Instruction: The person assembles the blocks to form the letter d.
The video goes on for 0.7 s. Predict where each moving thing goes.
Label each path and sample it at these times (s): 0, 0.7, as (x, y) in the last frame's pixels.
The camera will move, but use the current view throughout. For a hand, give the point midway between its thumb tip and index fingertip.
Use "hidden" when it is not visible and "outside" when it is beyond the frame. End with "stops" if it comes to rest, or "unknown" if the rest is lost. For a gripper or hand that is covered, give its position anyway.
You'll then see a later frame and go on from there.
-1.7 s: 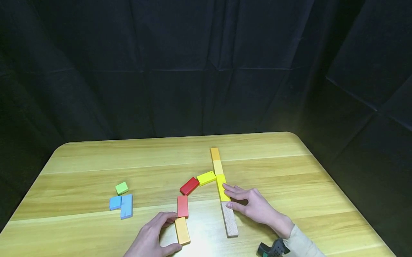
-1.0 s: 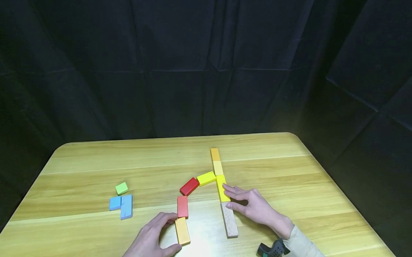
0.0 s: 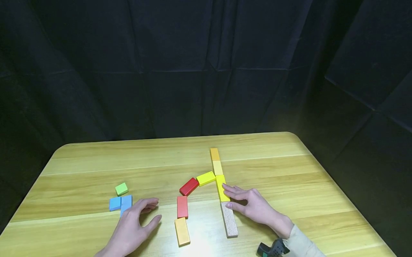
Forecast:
left hand: (170, 205) (154, 195)

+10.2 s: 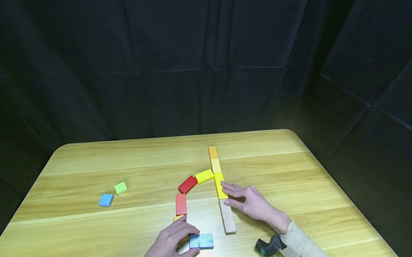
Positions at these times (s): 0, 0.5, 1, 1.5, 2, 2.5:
left hand: (209, 235) (202, 223) (177, 198) (148, 185) (134, 183) (133, 185)

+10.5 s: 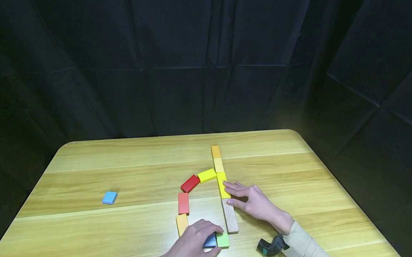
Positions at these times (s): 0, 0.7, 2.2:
left hand: (228, 235) (229, 234) (215, 220)

